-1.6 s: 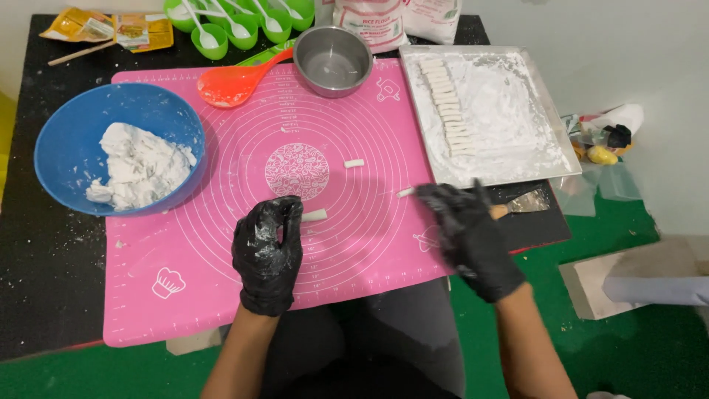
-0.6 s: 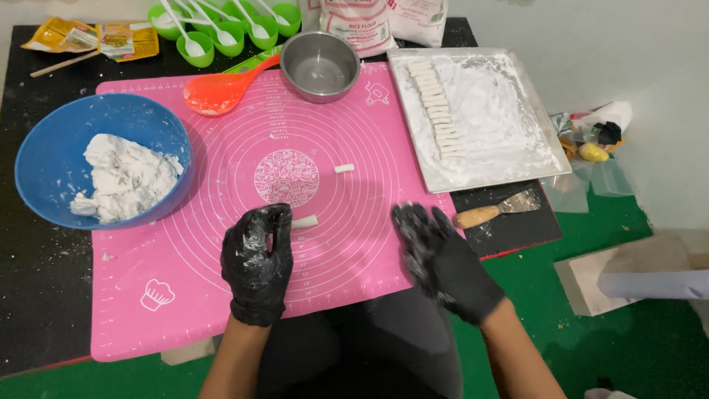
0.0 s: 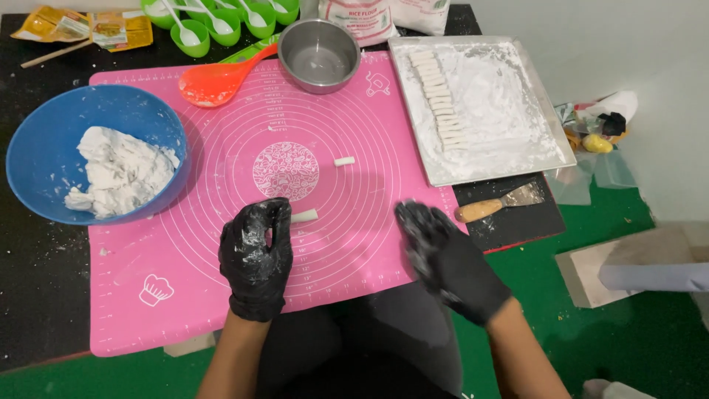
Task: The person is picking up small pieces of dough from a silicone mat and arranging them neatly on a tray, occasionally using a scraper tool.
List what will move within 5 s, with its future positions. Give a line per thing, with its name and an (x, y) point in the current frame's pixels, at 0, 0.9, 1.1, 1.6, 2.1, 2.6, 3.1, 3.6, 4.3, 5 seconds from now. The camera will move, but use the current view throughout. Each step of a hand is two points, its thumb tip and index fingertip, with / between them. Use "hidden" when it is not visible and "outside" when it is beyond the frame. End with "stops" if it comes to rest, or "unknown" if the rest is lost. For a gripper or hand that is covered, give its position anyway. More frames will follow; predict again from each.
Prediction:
small white dough piece: (395, 184) (395, 184) (395, 184) (395, 184) (395, 184) (396, 190) (397, 196) (390, 196) (390, 204) (389, 216)
right hand: (405, 255)/(396, 225) (371, 214)/(359, 173) (374, 238)/(363, 197) (368, 221)/(359, 184) (422, 214)/(404, 200) (392, 190)/(379, 179) (402, 196)/(396, 187) (409, 187)/(388, 183) (356, 205)/(370, 153) (370, 281)/(377, 227)

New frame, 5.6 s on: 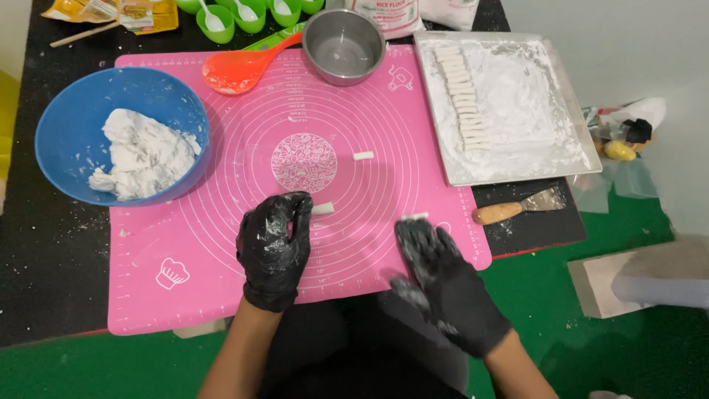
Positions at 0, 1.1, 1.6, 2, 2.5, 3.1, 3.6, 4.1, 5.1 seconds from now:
metal scraper with wooden handle: (521, 206) (521, 206) (521, 206) (517, 205) (463, 195) (428, 185) (448, 192) (509, 222) (510, 215)
left hand: (308, 199)/(302, 197) (301, 201)/(302, 197) (309, 198)/(302, 199) (307, 198)/(301, 196) (297, 192)/(291, 187) (294, 193)/(293, 179) (325, 203)/(320, 194) (392, 211)/(393, 214) (376, 198)/(374, 202)
right hand: (391, 283)/(398, 227) (419, 299)/(418, 252) (450, 193)/(450, 161) (499, 221)/(509, 195) (564, 178)/(514, 185) (508, 147)/(480, 165) (522, 158)/(503, 185) (486, 219)/(489, 210) (430, 228)/(417, 212)

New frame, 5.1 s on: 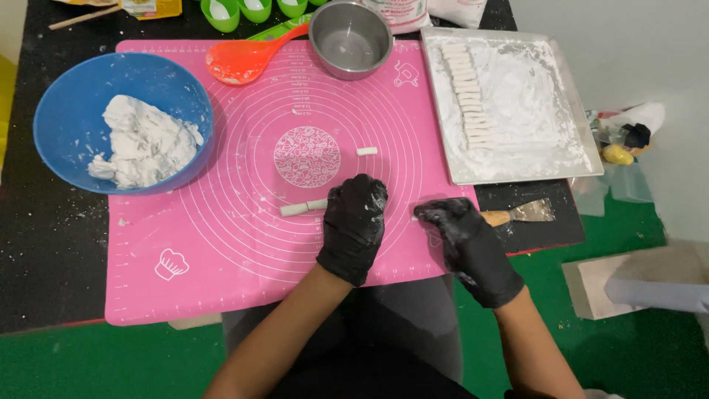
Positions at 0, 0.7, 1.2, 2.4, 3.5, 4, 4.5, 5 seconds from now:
small white dough piece: (419, 217) (421, 217) (418, 222) (478, 147) (478, 147) (478, 148) (480, 155) (480, 155)
left hand: (377, 194)/(375, 198) (374, 195)/(372, 197) (371, 194)/(369, 198) (369, 193)/(367, 199) (368, 193)/(367, 199) (370, 194)/(367, 199) (375, 190)/(373, 188) (257, 139)/(252, 139)
right hand: (430, 226)/(417, 210) (415, 225)/(420, 207) (417, 227)/(413, 215) (475, 163)/(477, 145) (489, 152)/(491, 142) (493, 153)/(489, 149) (515, 145)/(526, 147) (381, 163)/(375, 157)

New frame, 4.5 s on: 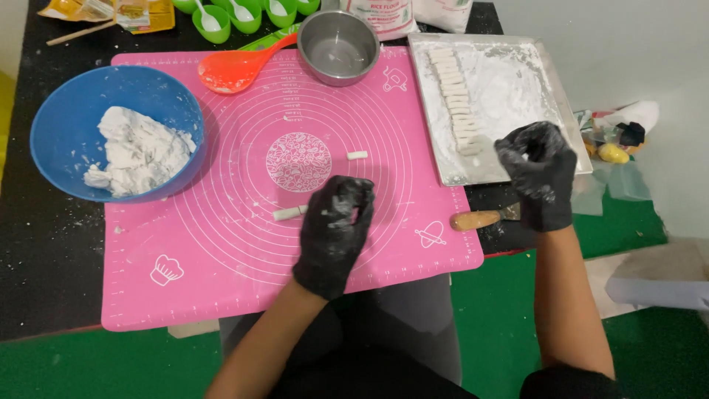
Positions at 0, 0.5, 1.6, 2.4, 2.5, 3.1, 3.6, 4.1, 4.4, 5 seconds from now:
small white dough piece: (357, 155) (357, 159) hidden hidden hidden hidden hidden hidden hidden (398, 222)
left hand: (365, 192)/(363, 191) (249, 146)/(244, 146) (369, 189)/(382, 182) (357, 250)/(328, 192) (357, 250)/(325, 188) (368, 277)/(323, 191) (366, 268)/(330, 196) (370, 272)/(346, 208) (391, 267)/(397, 251) (399, 280)/(386, 267)
right hand: (503, 146)/(513, 147) (372, 166)/(366, 160) (412, 211)/(392, 192) (411, 229)/(397, 225) (420, 226)/(405, 221) (402, 274)/(380, 241) (367, 171)/(355, 161) (418, 246)/(398, 242) (439, 229)/(426, 224) (403, 206)/(408, 205)

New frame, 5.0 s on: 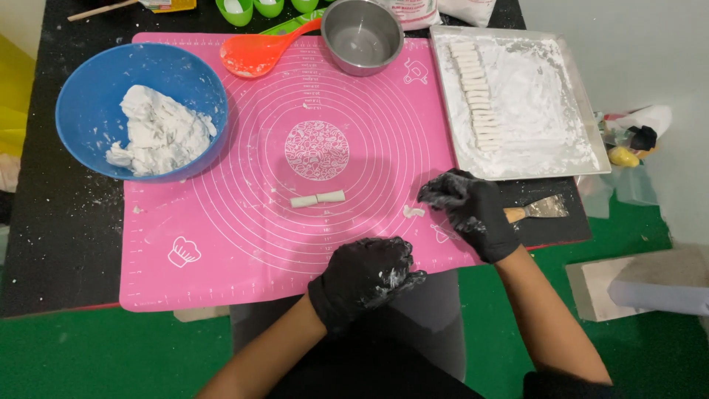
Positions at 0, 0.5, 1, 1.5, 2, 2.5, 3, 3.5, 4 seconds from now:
left hand: (415, 268)/(402, 255) (413, 266)/(403, 250) (400, 247)/(398, 229) (409, 254)/(395, 220) (410, 256)/(387, 193) (411, 257)/(386, 191) (367, 256)/(332, 184) (363, 265)/(322, 180) (363, 266)/(322, 182)
right hand: (419, 195)/(424, 195) (414, 202)/(404, 199) (418, 215)/(408, 211) (429, 230)/(423, 208) (430, 221)/(415, 202) (436, 213)/(430, 194) (404, 220)/(384, 200) (394, 196)/(378, 179) (411, 229)/(397, 211)

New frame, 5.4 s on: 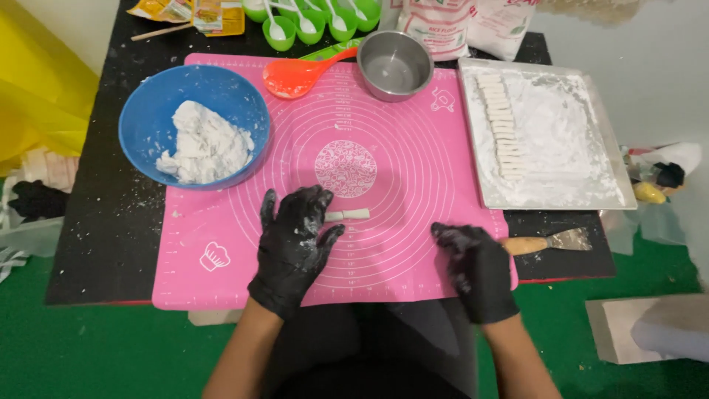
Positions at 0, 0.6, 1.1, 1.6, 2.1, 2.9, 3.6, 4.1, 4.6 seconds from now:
small white dough piece: (356, 214) (356, 214) (351, 213) (430, 217) (428, 219) hidden hidden hidden hidden
left hand: (342, 226)/(331, 192) (287, 200)/(295, 172) (247, 137)/(214, 92) (336, 207)/(332, 178) (414, 252)/(405, 233) (404, 261)/(402, 239) (408, 254)/(399, 238) (406, 262)/(397, 245) (406, 257)/(397, 244)
right hand: (450, 253)/(430, 230) (358, 186)/(352, 182) (357, 223)/(351, 218) (471, 238)/(421, 209) (451, 251)/(427, 199) (414, 280)/(428, 231) (412, 277)/(427, 222) (409, 249)/(423, 198) (409, 253)/(418, 201)

